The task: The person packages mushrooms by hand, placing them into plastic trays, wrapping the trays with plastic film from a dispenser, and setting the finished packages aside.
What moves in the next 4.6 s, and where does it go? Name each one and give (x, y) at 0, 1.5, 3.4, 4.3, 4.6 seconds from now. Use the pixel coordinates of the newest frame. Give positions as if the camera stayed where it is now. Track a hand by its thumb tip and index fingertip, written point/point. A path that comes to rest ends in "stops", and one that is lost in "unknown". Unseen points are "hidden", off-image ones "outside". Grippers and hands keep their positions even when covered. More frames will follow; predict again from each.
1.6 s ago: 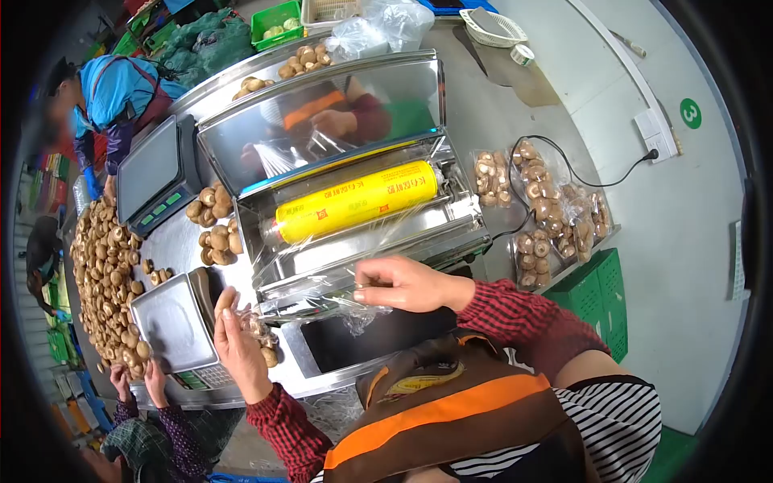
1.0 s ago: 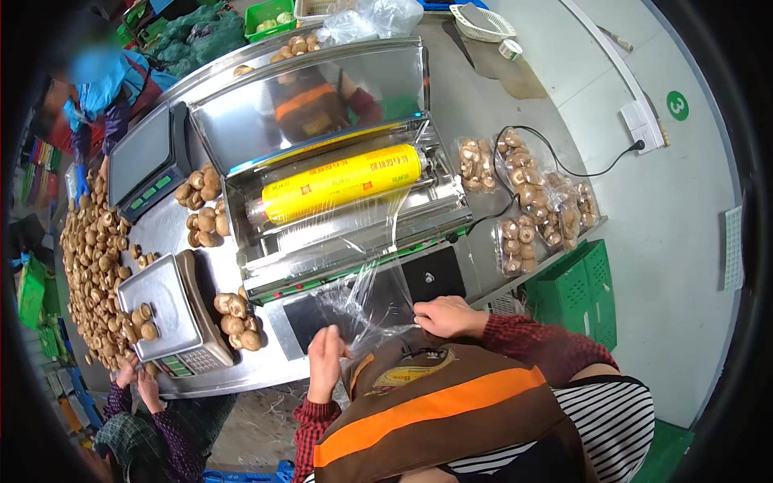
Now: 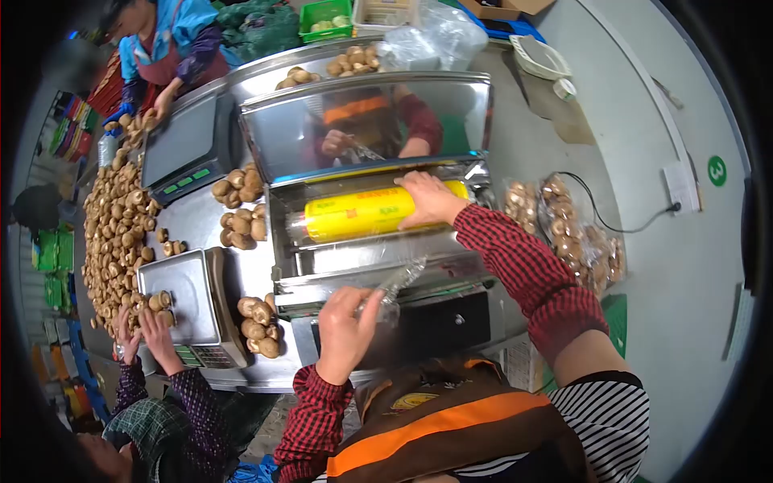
steel dispenser lid: (367, 124) (367, 124) (344, 129) (377, 203) (377, 203)
crumpled strip of clear film: (393, 287) (360, 257) hidden hidden hidden
left hand: (377, 299)/(371, 301) (334, 245)/(312, 252) (347, 363)/(344, 356) (263, 279)/(263, 271) (257, 274)/(257, 264)
right hand: (405, 227)/(399, 181) (404, 234)/(405, 233) (338, 189)/(338, 159) (403, 259)/(407, 243) (411, 260)/(415, 240)

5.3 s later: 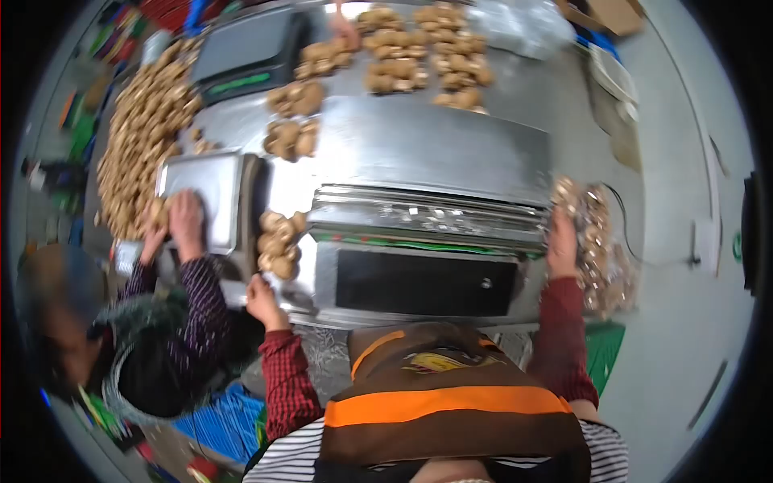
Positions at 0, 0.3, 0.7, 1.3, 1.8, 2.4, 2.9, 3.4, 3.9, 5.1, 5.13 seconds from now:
clear tray of mushrooms: (280, 244) (280, 244) (275, 250) (259, 252) (440, 152) (441, 154) (441, 154) (446, 165) (436, 166) (455, 309) (461, 314)
left hand: (254, 278)/(258, 278) (264, 274)/(265, 274) (281, 260)/(268, 266) (258, 282)/(232, 272) (405, 157)/(382, 137) (362, 212)/(351, 231) (407, 114)/(405, 112) (434, 171)/(413, 125) (385, 156)/(381, 162) (442, 284)/(438, 284) (447, 292)/(444, 292)
right hand: (559, 209)/(555, 203) (316, 243)/(315, 219) (254, 221)/(279, 200) (270, 221)/(293, 191) (474, 146)/(479, 148) (510, 229)/(514, 245) (493, 110)/(480, 114) (478, 119)/(473, 144) (498, 150)/(500, 165) (492, 320)/(484, 315) (485, 327)/(480, 320)

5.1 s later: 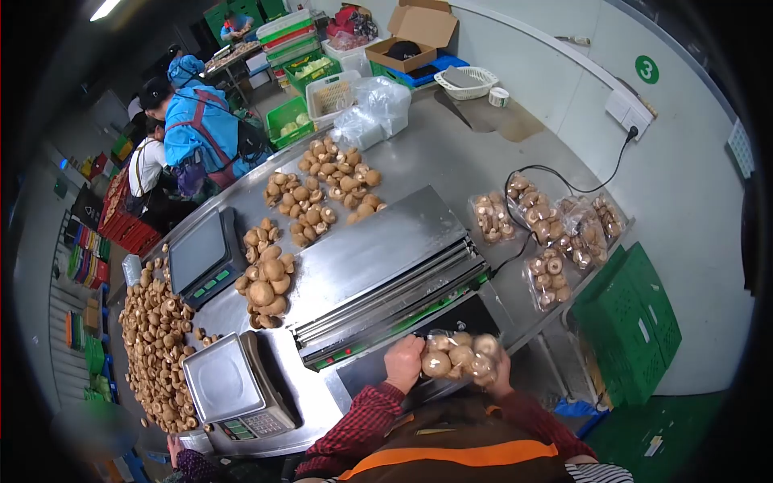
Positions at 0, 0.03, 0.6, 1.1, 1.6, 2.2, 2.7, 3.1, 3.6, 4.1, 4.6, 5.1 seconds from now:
clear tray of mushrooms: (459, 359) (464, 359) (448, 400) (576, 181) (559, 177) stops
clear tray of mushrooms: (266, 281) (266, 281) (266, 281) (266, 281) (267, 280) (362, 259) (362, 259) (362, 259) (362, 267) (363, 269) (401, 341) (455, 363)
left hand: (423, 348)/(420, 350) (430, 351)/(427, 352) (462, 414)/(484, 390) (365, 341)/(367, 331) (281, 283)/(244, 277) (346, 276)/(305, 247) (333, 326)/(333, 341) (250, 247)/(271, 242) (351, 296)/(327, 256) (328, 292)/(329, 286) (349, 349)/(352, 355) (415, 343)/(407, 350)
right hand: (495, 346)/(486, 347) (486, 355)/(479, 353) (500, 394)/(492, 367) (589, 180)/(595, 181) (256, 274)/(257, 264) (381, 219)/(380, 216) (442, 269)/(447, 282) (411, 158)/(398, 175) (376, 210)/(383, 226) (401, 226)/(403, 237) (453, 310)/(448, 323) (498, 343)/(497, 349)

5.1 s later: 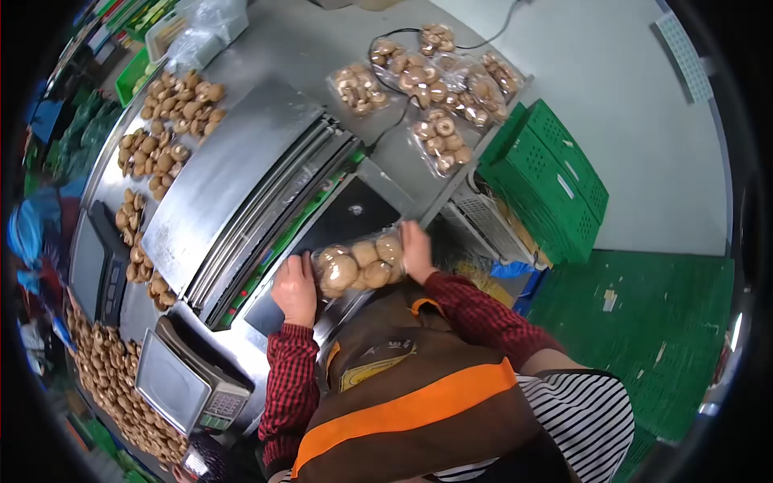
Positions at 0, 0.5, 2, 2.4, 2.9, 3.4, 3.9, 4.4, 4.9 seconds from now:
clear tray of mushrooms: (359, 264) (359, 326) hidden hidden hidden hidden (463, 35) stops
clear tray of mushrooms: (137, 263) (137, 263) (146, 257) (136, 264) (144, 258) (125, 247) (198, 182) (210, 187) (210, 187)
left hand: (305, 258)/(300, 268) (360, 308)/(379, 299) (152, 269)/(150, 270) (119, 282)/(128, 282) (132, 280)/(137, 283) (112, 272)/(112, 264) (173, 220)/(168, 211) (209, 277)/(206, 291) (114, 246)/(119, 232)
right hand: (402, 226)/(404, 232) (431, 302)/(400, 264) (142, 239)/(154, 238) (135, 242)/(147, 242) (143, 240)/(155, 237) (126, 227)/(138, 213) (198, 156)/(219, 144) (296, 171)/(313, 161) (211, 64)/(208, 84)

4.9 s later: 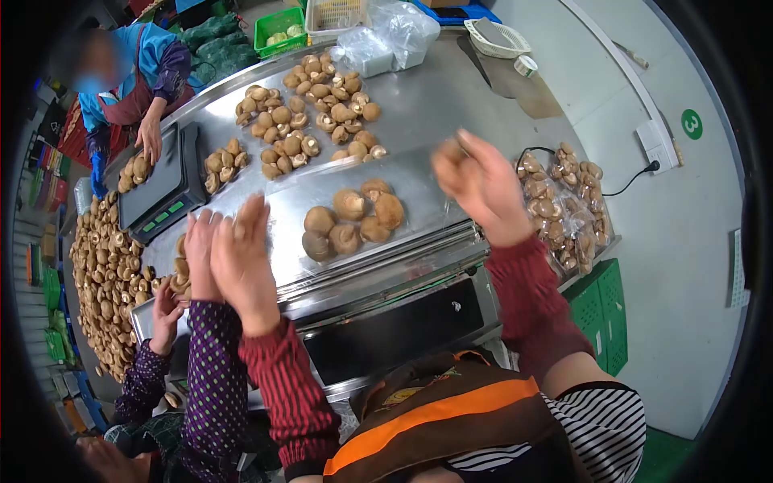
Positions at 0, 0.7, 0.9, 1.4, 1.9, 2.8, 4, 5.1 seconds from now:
clear tray of mushrooms: (353, 220) (362, 227) (363, 234) (362, 232) (365, 229) (446, 348) (483, 392) hidden
left hand: (235, 225)/(249, 214) (351, 249)/(316, 208) (315, 239)/(314, 232) (304, 253)/(313, 246) (308, 248)/(318, 253) (389, 327)/(377, 334) (467, 382)/(473, 377) (271, 231)/(222, 201)
right hand: (457, 138)/(447, 157) (385, 187)/(398, 202) (395, 194)/(401, 198) (416, 207)/(415, 203) (413, 204)/(419, 207) (495, 334)/(498, 335) (500, 387)/(504, 359) (246, 208)/(245, 187)

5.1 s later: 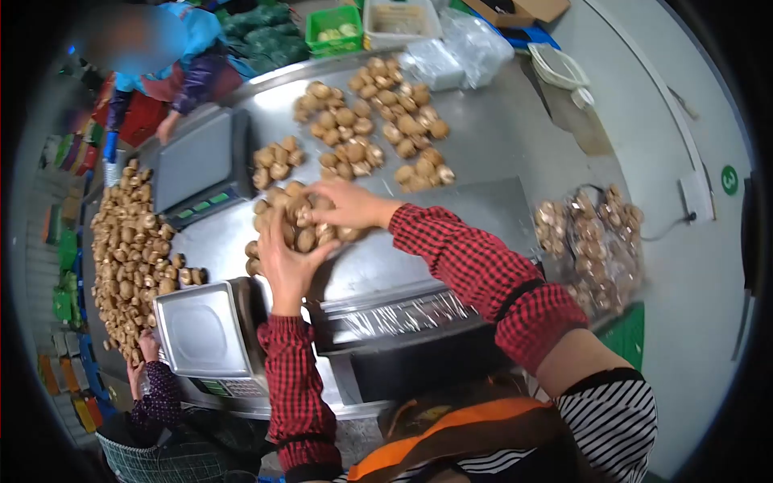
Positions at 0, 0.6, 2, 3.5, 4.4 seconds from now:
clear tray of mushrooms: (308, 222) (423, 239) (423, 239) (450, 336) (468, 425)
left hand: (337, 247)/(285, 208) (354, 295)/(335, 286) (317, 323)/(325, 351) (384, 326)/(385, 337) (457, 390)/(461, 389)
right hand: (311, 218)/(309, 193) (552, 230)/(520, 235) (557, 252)/(560, 276) (518, 318)/(509, 326) (487, 411)/(474, 404)

